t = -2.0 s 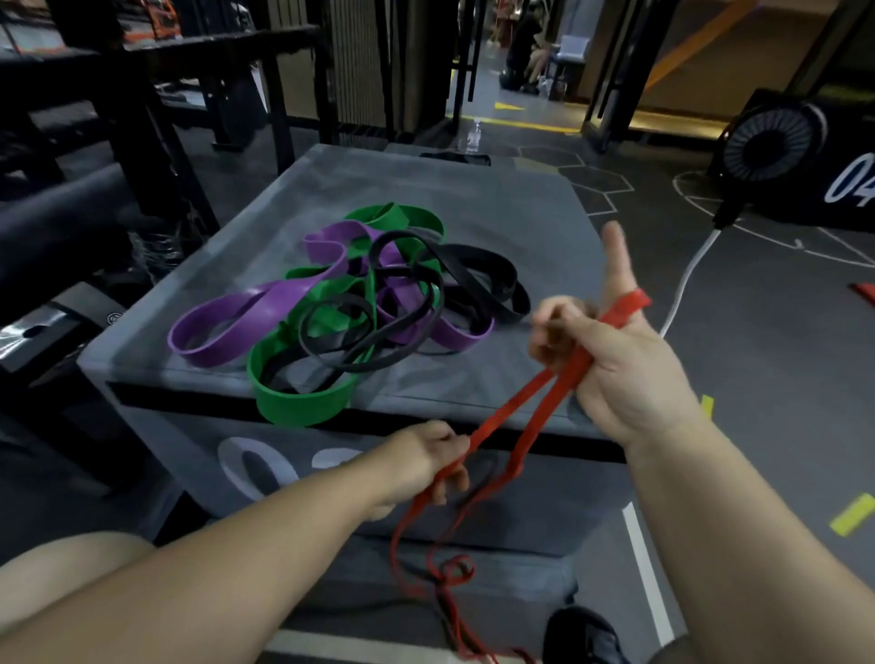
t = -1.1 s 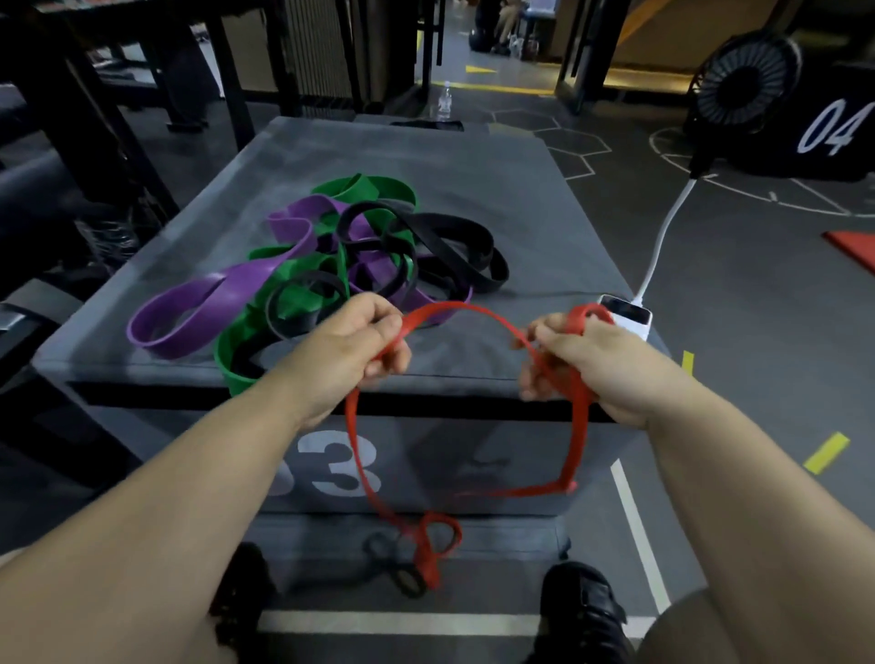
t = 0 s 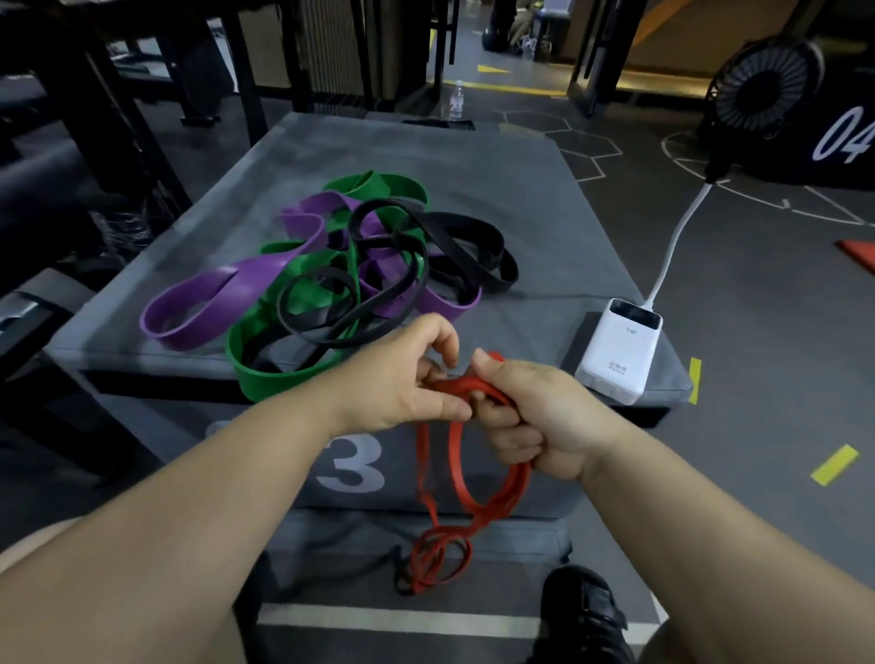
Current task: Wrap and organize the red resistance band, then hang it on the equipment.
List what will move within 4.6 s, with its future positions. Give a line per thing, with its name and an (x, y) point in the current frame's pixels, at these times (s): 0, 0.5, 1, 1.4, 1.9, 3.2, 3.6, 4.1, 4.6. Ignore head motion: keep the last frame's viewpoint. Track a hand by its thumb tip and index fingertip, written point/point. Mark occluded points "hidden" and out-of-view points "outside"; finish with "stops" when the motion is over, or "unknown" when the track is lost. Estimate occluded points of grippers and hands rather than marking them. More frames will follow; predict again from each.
red resistance band: (468, 486) (463, 476) (464, 482) (472, 464) (493, 450) (572, 398) (541, 416) (489, 420) (521, 450)
left hand: (487, 415)/(461, 362) (495, 360)/(482, 352) (470, 333)/(460, 344) (447, 306)/(451, 333) (462, 331)/(464, 352) (499, 441)/(501, 440) (506, 421)/(505, 396) (494, 425)/(478, 375) (499, 407)/(483, 383)
right hand: (475, 345)/(482, 398) (510, 340)/(483, 464) (512, 328)/(518, 388) (505, 331)/(506, 372) (545, 284)/(538, 321) (662, 233)/(632, 228) (558, 284)/(540, 302) (495, 326)/(508, 362) (490, 334)/(503, 368)

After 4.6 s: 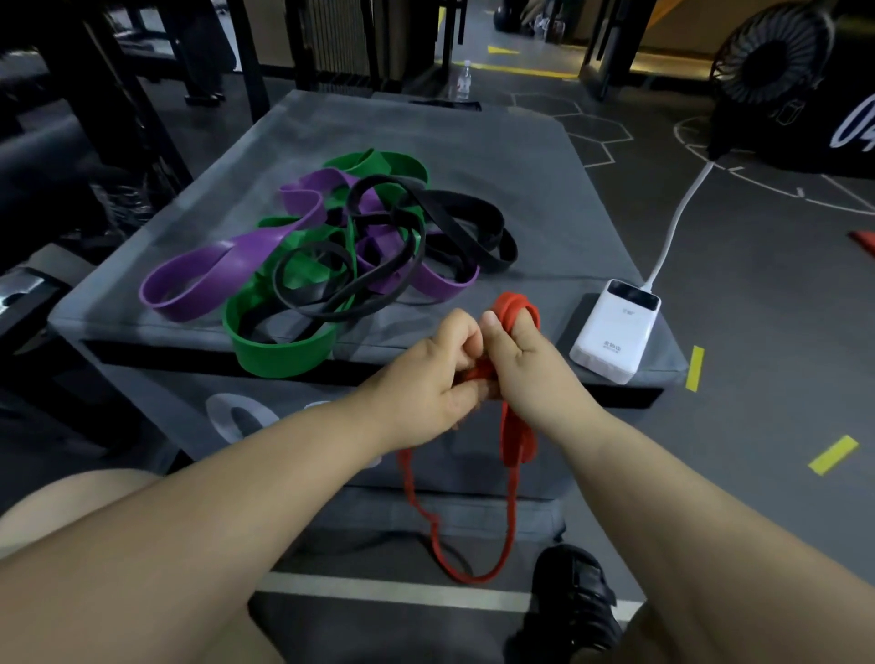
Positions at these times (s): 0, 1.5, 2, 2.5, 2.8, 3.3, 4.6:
red resistance band: (510, 424) (467, 437) (482, 413) (463, 436) (461, 422) (488, 428) (515, 401)
left hand: (490, 382)/(474, 358) (482, 352)/(456, 343) (471, 322)/(476, 315) (472, 315)/(490, 327) (436, 267)/(455, 285) (484, 342)/(478, 341) (469, 339)/(456, 318)
right hand: (483, 309)/(495, 344) (474, 321)/(472, 375) (518, 280)/(491, 392) (501, 283)/(493, 375) (510, 287)/(508, 375) (522, 289)/(530, 349) (552, 295)/(542, 335)

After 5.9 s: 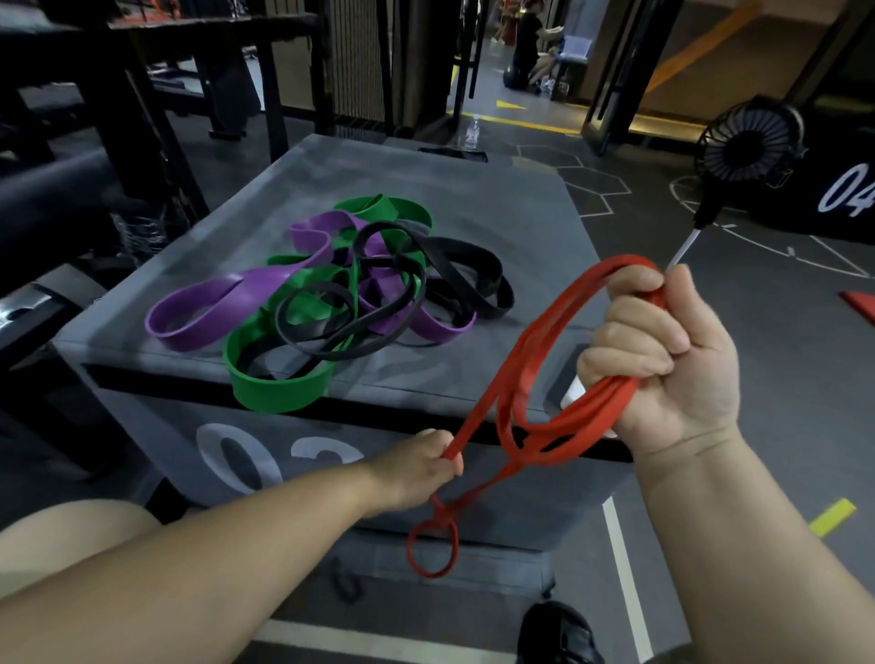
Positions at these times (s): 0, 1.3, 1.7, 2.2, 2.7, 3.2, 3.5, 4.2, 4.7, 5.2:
red resistance band: (540, 397) (544, 425) (519, 421) (501, 428) (500, 444) (512, 416) (513, 429) (477, 443) (459, 452) (465, 477)
left hand: (458, 460)/(464, 468) (486, 462)/(487, 459) (489, 447)/(473, 414) (480, 402)/(455, 393) (477, 420)/(463, 394) (486, 458)/(483, 441) (444, 366)/(449, 354) (454, 348)/(470, 367) (469, 363)/(453, 364) (467, 367)/(476, 390)
right hand: (632, 262)/(612, 283) (592, 307)/(622, 272) (533, 327)/(551, 288) (480, 366)/(475, 378) (477, 369)/(473, 377) (519, 341)/(525, 356) (531, 338)/(542, 355) (507, 352)/(457, 423) (524, 368)/(465, 420) (516, 346)/(488, 432)

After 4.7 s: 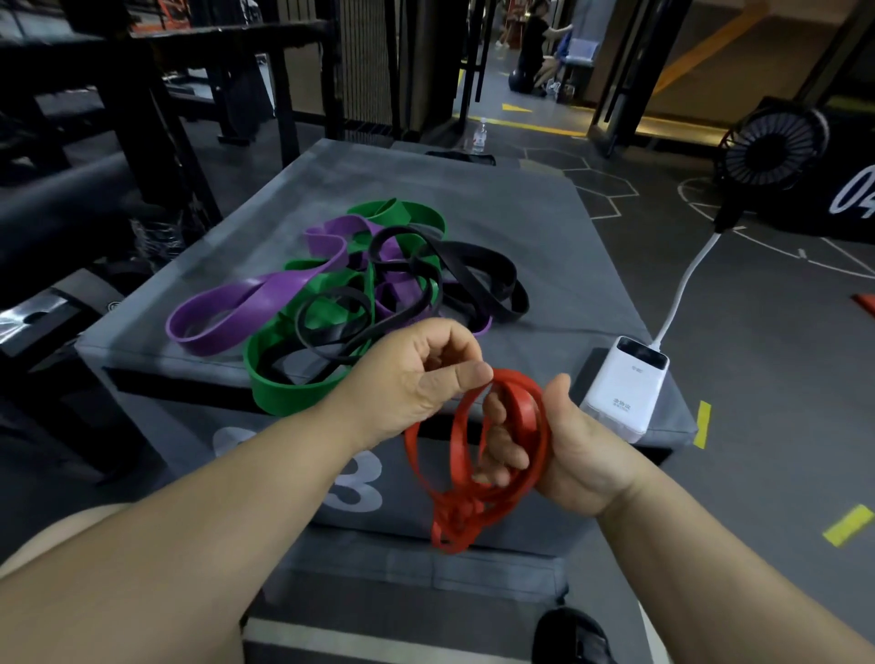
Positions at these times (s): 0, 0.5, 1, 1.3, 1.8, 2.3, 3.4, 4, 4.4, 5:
red resistance band: (485, 459) (491, 484) (542, 437) (545, 404) (534, 394) (535, 394) (561, 397) (575, 400) (582, 401) (609, 385)
left hand: (495, 368)/(478, 370) (489, 372)/(498, 395) (498, 438)/(492, 428) (473, 375)/(491, 387) (472, 369)/(498, 400) (458, 363)/(482, 368) (462, 396)/(493, 441) unknown
right hand: (553, 375)/(489, 426) (545, 352)/(515, 439) (632, 322)/(605, 370) (627, 303)/(605, 355) (614, 302)/(597, 338) (611, 307)/(598, 349) (632, 308)/(632, 357) unknown

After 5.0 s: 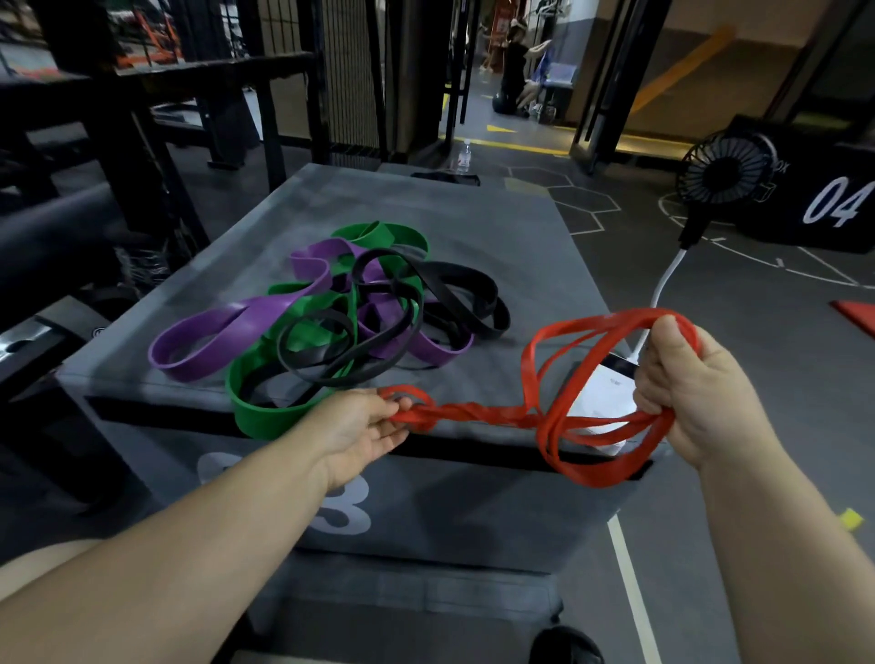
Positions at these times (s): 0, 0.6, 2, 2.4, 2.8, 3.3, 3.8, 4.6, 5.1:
red resistance band: (581, 400) (579, 384) (612, 394) (608, 406) (616, 409) (607, 391) (586, 389) (573, 408) (583, 412)
left hand: (399, 410)/(409, 396) (362, 316)/(367, 324) (359, 376)/(374, 364) (394, 367)/(380, 381) (385, 425)/(420, 361) (372, 342)/(360, 329) (312, 283)/(325, 295) (273, 249)/(288, 285) (319, 305)/(324, 317)
right hand: (672, 312)/(668, 353) (673, 317)/(667, 353) (706, 305)/(710, 352) (672, 315)/(683, 357) (694, 314)/(705, 352) (713, 318)/(725, 357) (662, 335)/(669, 367) (618, 372)/(635, 398) (668, 382)/(682, 391)

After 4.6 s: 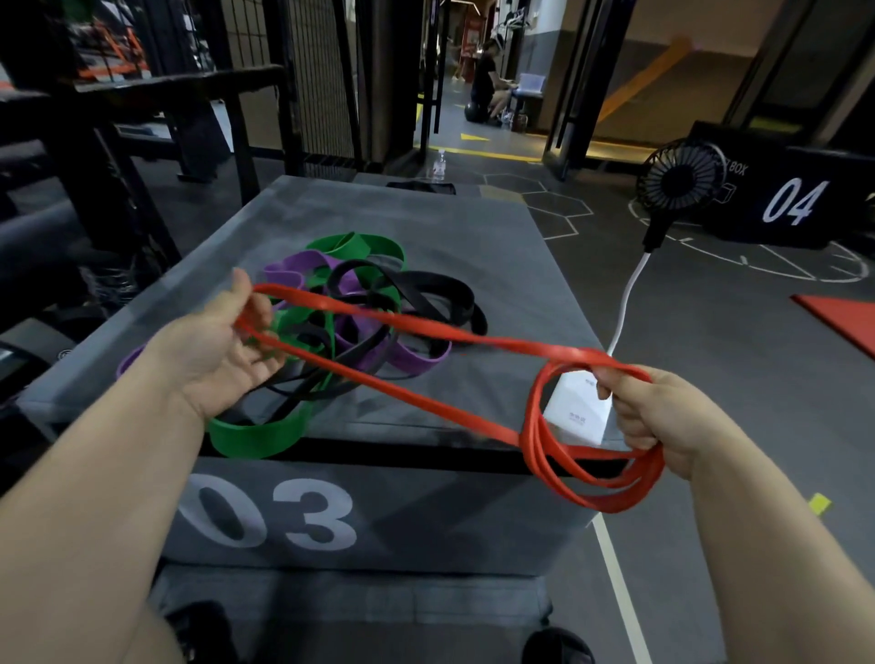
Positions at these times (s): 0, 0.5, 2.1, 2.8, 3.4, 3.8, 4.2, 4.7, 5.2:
red resistance band: (547, 411) (556, 415) (576, 380) (573, 378) (460, 466) (452, 461) (457, 462) (454, 452) (456, 461)
left hand: (243, 265)/(259, 300) (292, 319)/(298, 331) (319, 337)/(334, 308) (312, 297)/(315, 319) (444, 388)/(461, 404) (466, 393)/(480, 415) (457, 461)/(461, 408) (448, 399)/(446, 379) (447, 401)/(449, 402)
right hand: (590, 373)/(606, 397) (633, 381)/(648, 390) (682, 340)/(700, 354) (648, 339)/(649, 334) (486, 448)/(494, 431) (465, 433)/(474, 422) (460, 421)/(492, 425) (463, 395)/(487, 409) (467, 399)/(488, 413)

